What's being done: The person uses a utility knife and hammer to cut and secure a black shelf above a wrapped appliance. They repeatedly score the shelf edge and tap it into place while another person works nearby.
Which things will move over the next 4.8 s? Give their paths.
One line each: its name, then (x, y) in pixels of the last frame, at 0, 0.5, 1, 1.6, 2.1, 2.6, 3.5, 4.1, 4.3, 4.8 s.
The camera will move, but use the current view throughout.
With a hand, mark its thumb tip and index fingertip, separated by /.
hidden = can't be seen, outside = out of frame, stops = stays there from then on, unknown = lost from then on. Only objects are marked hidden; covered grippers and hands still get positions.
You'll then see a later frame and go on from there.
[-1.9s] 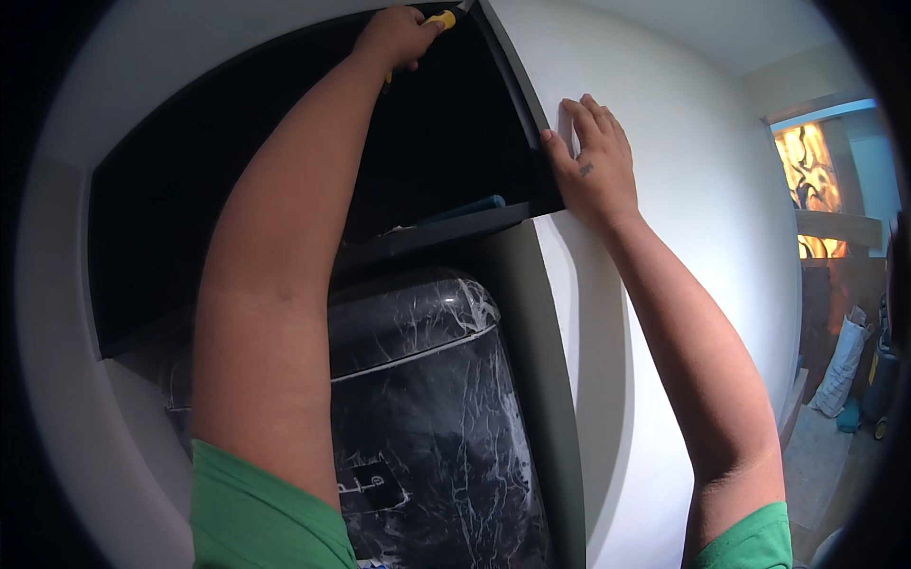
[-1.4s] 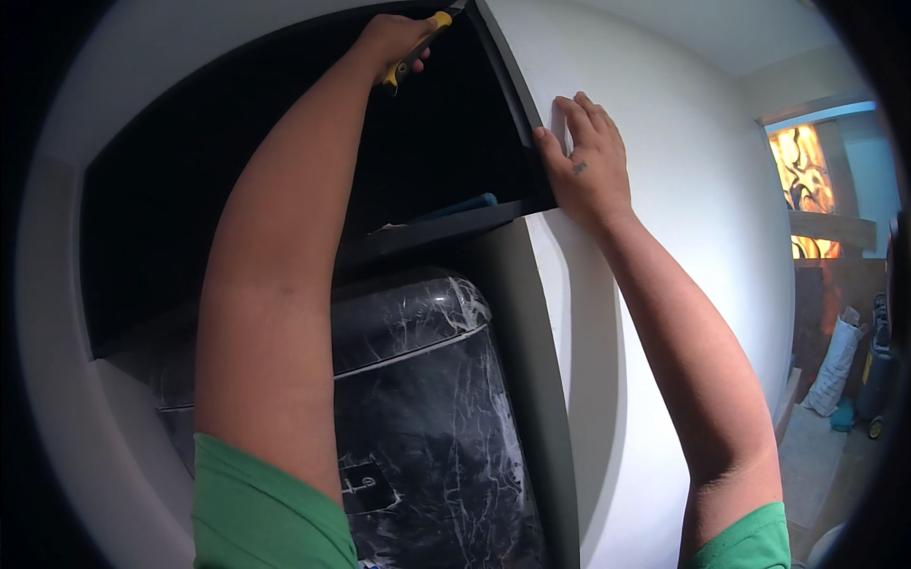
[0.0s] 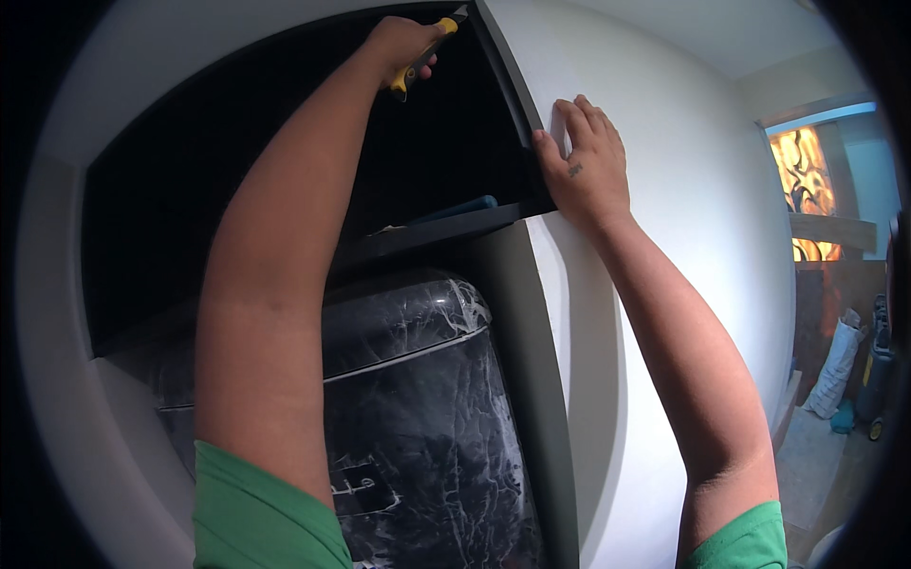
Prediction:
yellow and black utility knife: (430, 46) (438, 33) (420, 45) (412, 39) (412, 37) (413, 34) (416, 27) stops
left hand: (443, 31)/(433, 45) (441, 32)/(425, 41) (424, 57)/(404, 51) (412, 56)/(405, 29) (413, 53)/(405, 24) (418, 47)/(404, 23) (420, 39)/(404, 29) (421, 39)/(410, 24) (417, 37)/(408, 21) (415, 37)/(403, 16)

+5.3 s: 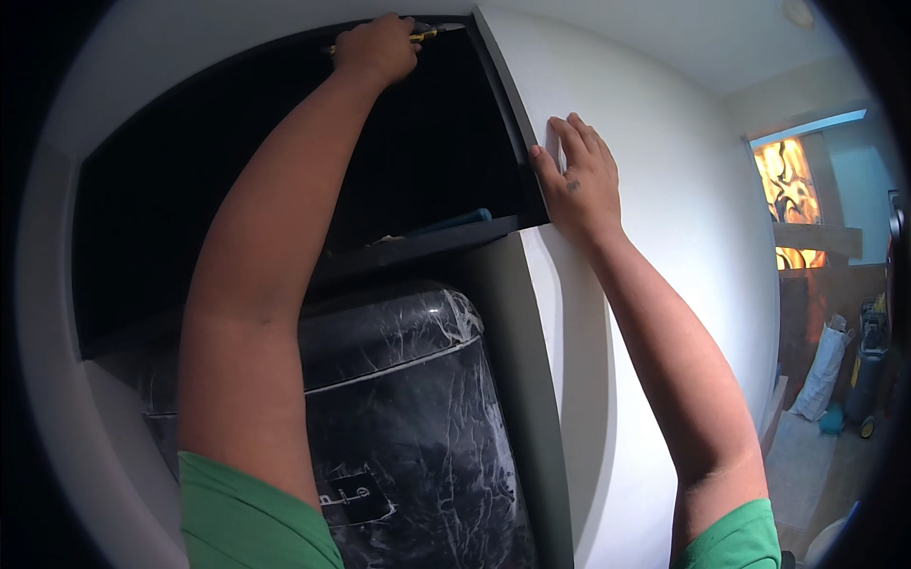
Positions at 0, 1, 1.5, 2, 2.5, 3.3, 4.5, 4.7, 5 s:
yellow and black utility knife: (413, 36) (417, 35) (445, 46) (436, 44) (446, 38) (454, 36) stops
left hand: (415, 46)/(406, 29) (426, 45)/(403, 41) (447, 60)/(426, 62) (446, 50)/(418, 60) (454, 44)/(424, 63) (450, 54)/(433, 56) (462, 53)/(443, 59) stops

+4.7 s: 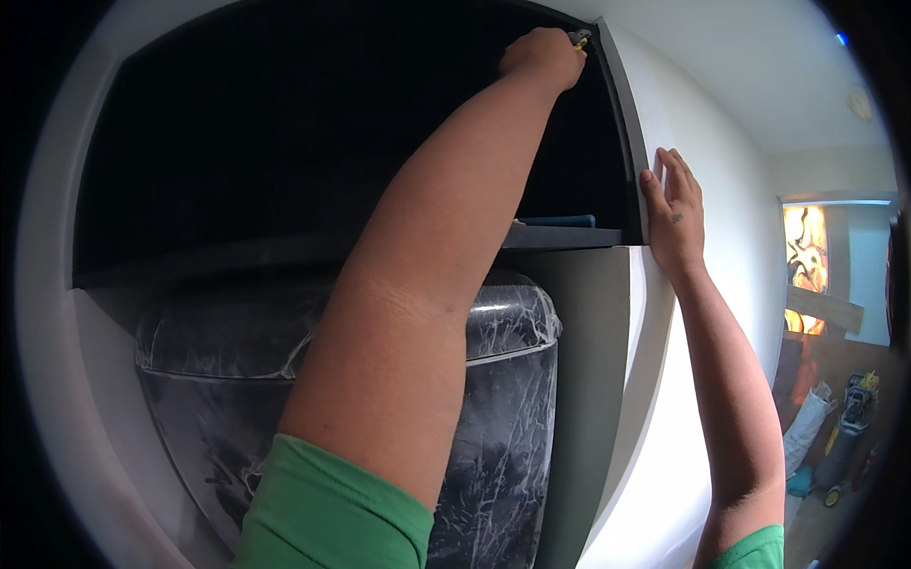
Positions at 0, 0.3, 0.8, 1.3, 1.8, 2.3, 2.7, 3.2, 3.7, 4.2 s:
yellow and black utility knife: (576, 40) (577, 38) (579, 39) (564, 37) (445, 101) (456, 110) (468, 108) (459, 108) (460, 108) (468, 112)
left hand: (580, 55)/(554, 56) (578, 52)/(553, 50) (577, 54)/(552, 50) (548, 45)/(523, 50) (440, 120)/(411, 110) (459, 130)/(430, 118) (469, 127)/(435, 119) (462, 128)/(433, 119) stops
right hand: (649, 172)/(664, 152) (649, 170)/(665, 150) (648, 171)/(665, 152) (647, 172)/(664, 151) (622, 84)/(639, 61) (589, 60)/(604, 23) (597, 60)/(599, 22) (593, 74)/(593, 37) (589, 63)/(600, 28) (599, 71)/(601, 37)

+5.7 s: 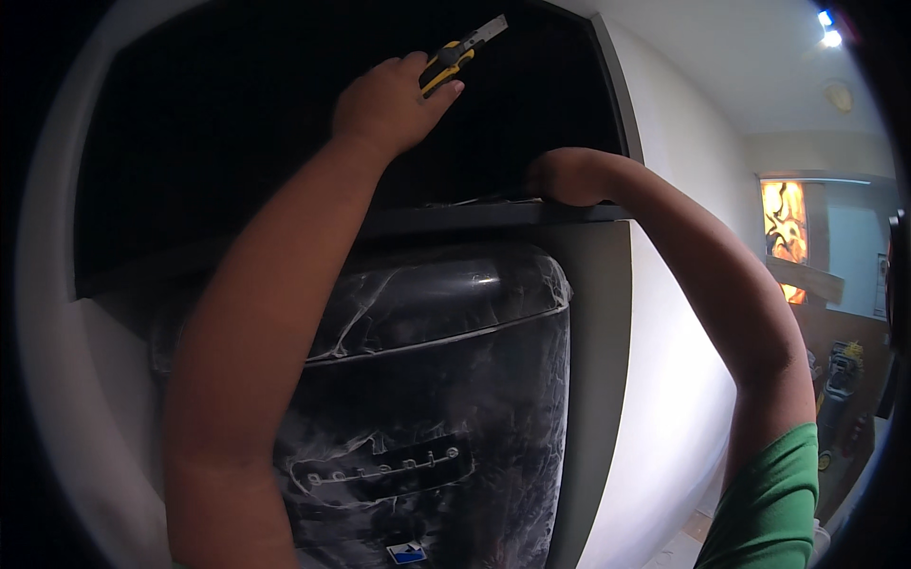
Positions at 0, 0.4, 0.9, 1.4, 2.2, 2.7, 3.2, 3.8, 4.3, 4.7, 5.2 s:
yellow and black utility knife: (441, 67) (454, 63) (535, 30) (556, 45) (555, 46) (548, 47) (550, 46) (557, 42) (563, 39) (557, 42) (557, 46)
claw hammer with teal grip: (505, 195) (586, 138) (738, 335) (731, 428) (711, 440) (705, 427) (756, 210) (656, 61) (648, 60) (650, 64) (656, 71)
left hand: (455, 83)/(419, 77) (454, 84)/(423, 61) (557, 23)/(530, 42) (567, 35)/(551, 52) (573, 34)/(557, 45) stops
right hand: (540, 189)/(532, 189) (626, 164)/(618, 164) (752, 382)/(719, 397) (735, 468)/(707, 473) (720, 474)/(695, 477) (716, 463)/(688, 465) (741, 257)/(728, 230) (642, 92)/(643, 61) (635, 95)/(636, 62) (632, 100)/(633, 66) (641, 97)/(639, 68)

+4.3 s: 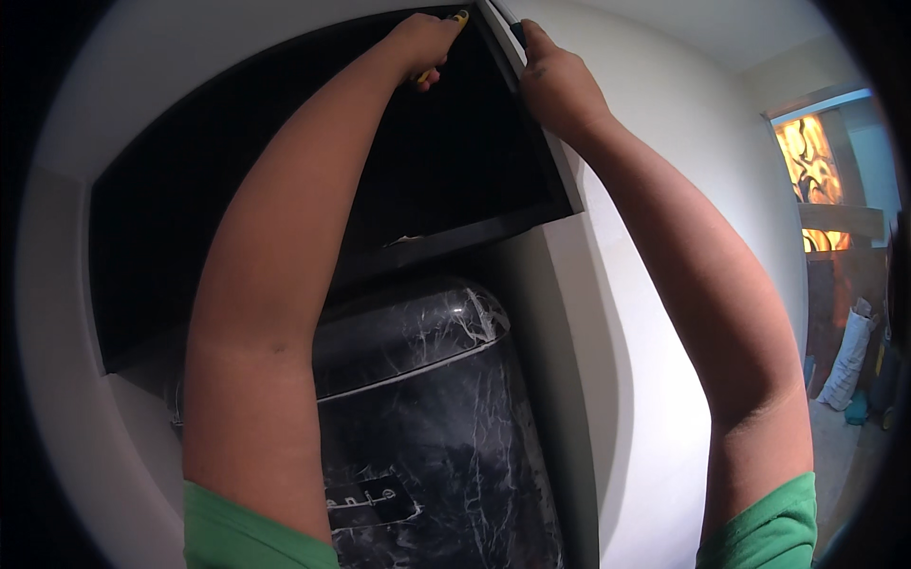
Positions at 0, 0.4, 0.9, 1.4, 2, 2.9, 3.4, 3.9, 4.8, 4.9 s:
claw hammer with teal grip: (508, 18) (508, 20) (512, 21) (519, 21) (515, 22) (509, 20) (513, 17) (514, 9) outside outside
right hand: (537, 65)/(529, 27) (535, 72)/(528, 33) (541, 63)/(534, 33) (544, 64)/(540, 31) (539, 46)/(533, 18) (525, 56)/(521, 30) (548, 44)/(529, 24) (546, 39)/(532, 16) (538, 38)/(530, 17) (537, 38)/(529, 17)

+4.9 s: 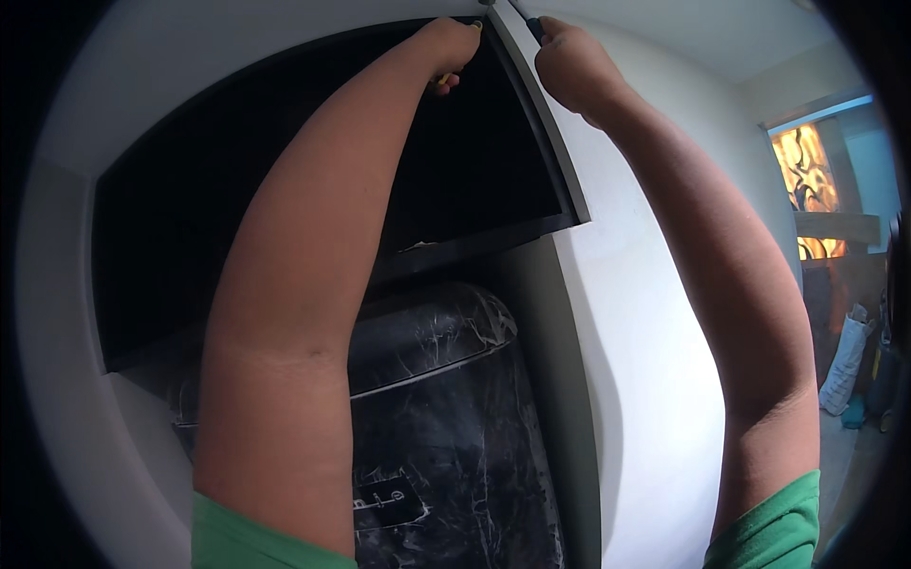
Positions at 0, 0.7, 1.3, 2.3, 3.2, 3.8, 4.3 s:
yellow and black utility knife: (460, 47) (461, 48) (462, 48) (312, 133) (253, 198) (253, 198) (304, 145)
claw hammer with teal grip: (524, 14) (524, 8) (522, 9) (513, 107) (343, 254) (331, 268) (317, 271)
left hand: (472, 33)/(464, 52) (475, 30)/(466, 55) (474, 33)/(465, 54) (314, 147)/(311, 144) (252, 217)/(257, 223) (254, 213)/(255, 228) (315, 192)/(304, 167)
right hand: (549, 53)/(541, 31) (553, 50)/(542, 31) (557, 46)/(547, 46) (580, 151)/(550, 121) (384, 245)/(387, 236) (371, 252)/(371, 244) (283, 155)/(293, 181)

